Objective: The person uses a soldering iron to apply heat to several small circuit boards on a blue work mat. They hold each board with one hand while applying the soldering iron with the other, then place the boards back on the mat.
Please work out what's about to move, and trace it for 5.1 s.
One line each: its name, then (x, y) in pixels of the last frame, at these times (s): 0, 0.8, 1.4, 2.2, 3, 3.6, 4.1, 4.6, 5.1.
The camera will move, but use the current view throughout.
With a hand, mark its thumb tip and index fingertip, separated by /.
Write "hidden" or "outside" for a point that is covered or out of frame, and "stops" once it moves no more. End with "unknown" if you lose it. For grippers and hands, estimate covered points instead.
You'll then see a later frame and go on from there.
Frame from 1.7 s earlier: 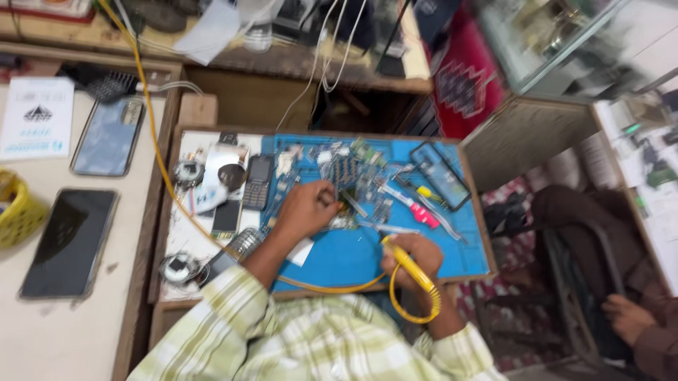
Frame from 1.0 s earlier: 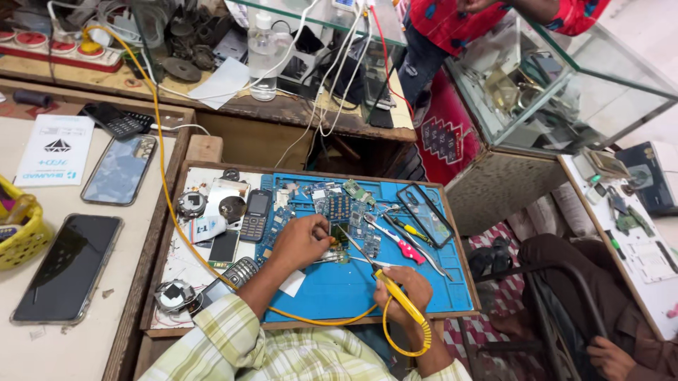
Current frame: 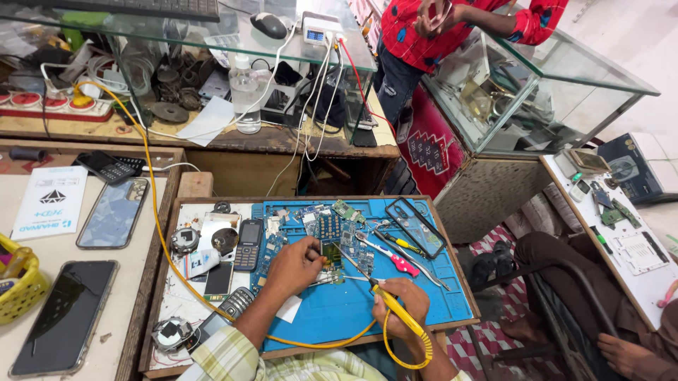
yellow soldering iron: (383, 295) (417, 281) (425, 271) (433, 270) (409, 268) (397, 279) (399, 283) stops
blue keypad circuit board with screen: (329, 238) (332, 242) (333, 244) (335, 245) (328, 249) (326, 236) (343, 238) stops
left hand: (322, 260)/(320, 251) (316, 253)/(317, 239) (314, 260)/(317, 244) (314, 260)/(318, 247) (312, 249)/(314, 244) (310, 239)/(312, 232) (324, 247)/(329, 238) stops
right hand: (377, 294)/(384, 285) (410, 274)/(409, 269) (437, 266)/(430, 271) (446, 263)/(434, 271) (408, 266)/(408, 262) (393, 276)/(394, 269) (396, 284)/(402, 274) stops

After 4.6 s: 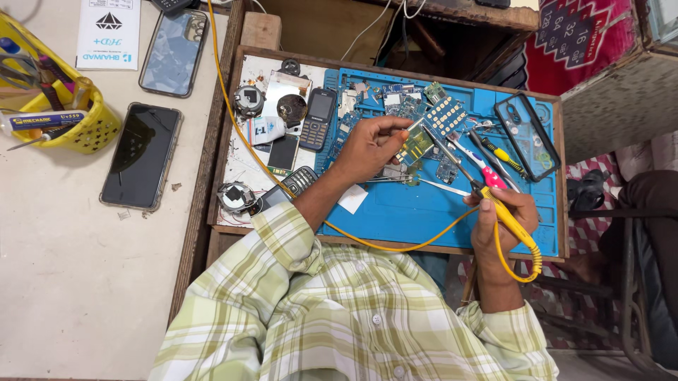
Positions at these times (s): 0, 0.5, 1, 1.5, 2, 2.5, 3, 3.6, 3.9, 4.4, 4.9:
left hand: (406, 134)/(415, 126) (407, 137)/(417, 129) (405, 135)/(413, 125) (405, 138)/(415, 129) (404, 138)/(413, 125) (403, 142)/(412, 126) stops
right hand: (487, 200)/(496, 190) (488, 202)/(497, 192) (487, 203)/(497, 192) (486, 200)/(496, 191) (490, 202)/(497, 191) (499, 203)/(506, 192) (496, 204)/(502, 194) (500, 201)/(501, 191) stops

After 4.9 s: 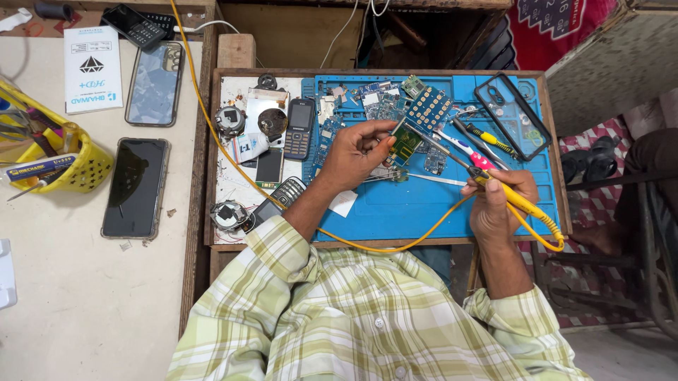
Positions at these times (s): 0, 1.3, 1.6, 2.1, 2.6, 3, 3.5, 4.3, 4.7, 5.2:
yellow soldering iron: (492, 181) (489, 181) (491, 180) (492, 180) (494, 181) (494, 180) (498, 181) (505, 178) stops
right hand: (495, 183)/(497, 173) (493, 180)/(496, 173) (494, 180)/(497, 171) (495, 181)/(498, 173) (496, 181)/(498, 173) (497, 180)/(499, 172) (500, 181)/(502, 173) (512, 177)/(514, 168) (508, 185)/(519, 172) (502, 188)/(521, 175)

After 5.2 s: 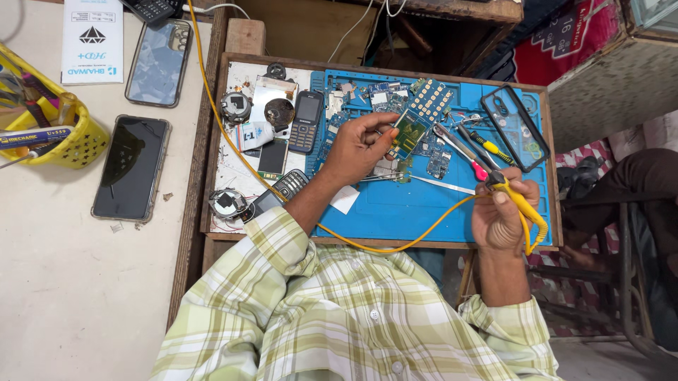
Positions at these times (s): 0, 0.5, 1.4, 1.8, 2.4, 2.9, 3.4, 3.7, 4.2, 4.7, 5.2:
yellow soldering iron: (502, 187) (516, 178) (496, 186) (492, 187) stops
blue keypad circuit board with screen: (422, 115) (422, 116) (407, 113) (409, 117) (419, 126) (424, 129) stops
left hand: (394, 135)/(399, 117) (394, 136)/(399, 117) (395, 140)/(391, 129) (396, 144)/(392, 134) (398, 151)/(397, 140) (399, 146)/(403, 135) stops
right hand: (499, 198)/(518, 185) (509, 188)/(526, 173) (500, 189)/(504, 182) (496, 190)/(501, 183) (488, 189)/(492, 182) (491, 185)/(495, 176) (496, 185)/(499, 178) stops

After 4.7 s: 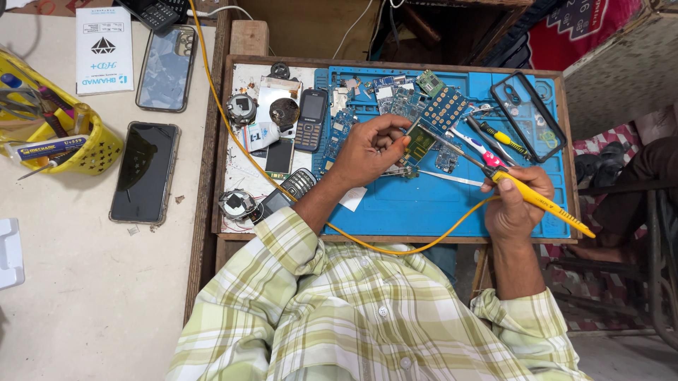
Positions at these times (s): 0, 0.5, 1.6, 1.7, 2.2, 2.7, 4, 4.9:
yellow soldering iron: (504, 179) (502, 179) (520, 179) (517, 179) (517, 180) (519, 179) (510, 181) (509, 181)
right hand: (506, 181)/(509, 175) (506, 181)/(511, 175) (526, 179)/(529, 174) (523, 179)/(525, 174) (524, 181)/(526, 175) (524, 182)/(527, 176) (514, 182)/(518, 176) (514, 182)/(519, 177)

